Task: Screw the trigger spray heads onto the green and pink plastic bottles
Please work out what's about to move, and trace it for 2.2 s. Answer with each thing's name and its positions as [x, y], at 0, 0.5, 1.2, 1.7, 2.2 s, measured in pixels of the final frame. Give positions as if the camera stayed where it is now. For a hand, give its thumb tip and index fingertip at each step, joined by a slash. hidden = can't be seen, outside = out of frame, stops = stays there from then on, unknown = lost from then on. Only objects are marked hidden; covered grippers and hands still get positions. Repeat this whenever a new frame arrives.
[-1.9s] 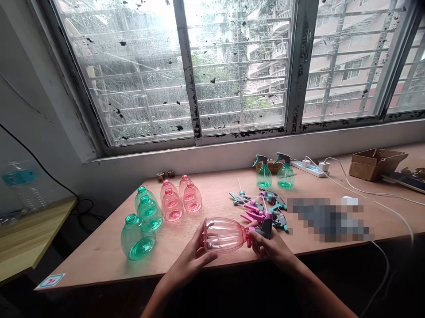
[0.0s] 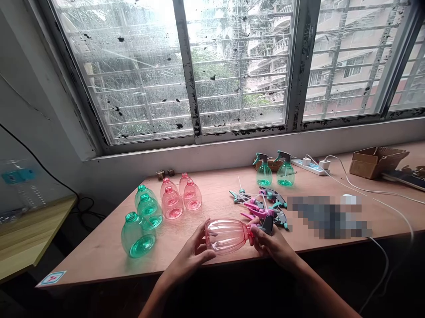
pink plastic bottle: [227, 236] [228, 233] [228, 237] [228, 235] [216, 263]
left hand: [215, 254]/[211, 219] [215, 256]/[208, 217] [217, 250]/[216, 221] [213, 247]/[216, 220] [181, 240]/[211, 220]

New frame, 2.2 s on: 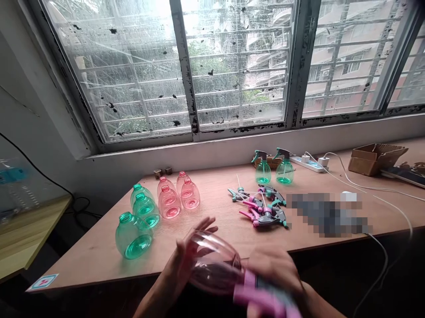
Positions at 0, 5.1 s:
pink plastic bottle: [212, 263] [272, 175]

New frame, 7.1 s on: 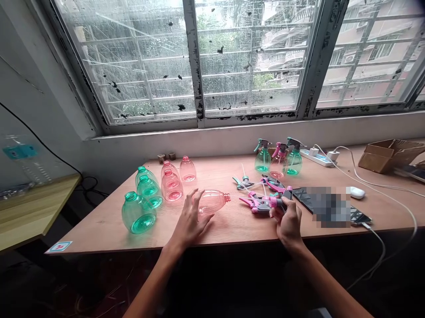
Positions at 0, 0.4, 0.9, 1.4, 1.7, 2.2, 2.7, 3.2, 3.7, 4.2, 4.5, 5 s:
pink plastic bottle: [212, 202] [216, 204] [218, 208] [220, 211] [222, 213] [226, 210] [222, 215] [224, 213] stops
pink and black trigger spray head: [278, 205] [265, 206] [253, 203] [258, 210] [260, 211] [265, 210] [261, 213] [264, 210] stops
left hand: [211, 213]/[205, 190] [216, 217]/[204, 190] [217, 221]/[205, 193] [220, 226]/[208, 191] [219, 225]/[209, 194] [215, 224]/[207, 195] [217, 233]/[207, 196] [217, 232]/[208, 197] [217, 231]/[206, 195] [213, 222]/[209, 201] [217, 231]/[209, 200] [215, 230]/[209, 199]
right hand: [283, 197]/[279, 202] [267, 195]/[263, 205] [251, 202]/[245, 204] [245, 217]/[244, 211] [245, 218]/[245, 213] [247, 214]/[249, 214] [244, 219]/[246, 216] [247, 215]/[249, 214] stops

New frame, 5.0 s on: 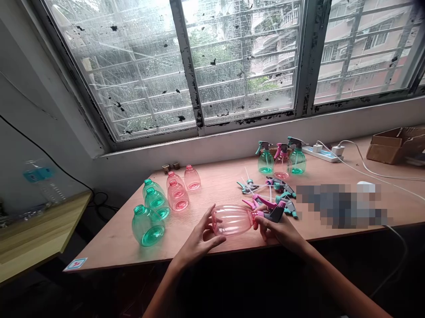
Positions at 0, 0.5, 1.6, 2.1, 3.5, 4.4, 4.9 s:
left hand: [223, 237]/[214, 206] [219, 229]/[215, 206] [221, 234]/[211, 204] [221, 235]/[216, 207] [221, 232]/[219, 211] [223, 238]/[216, 207] [223, 238]/[213, 204]

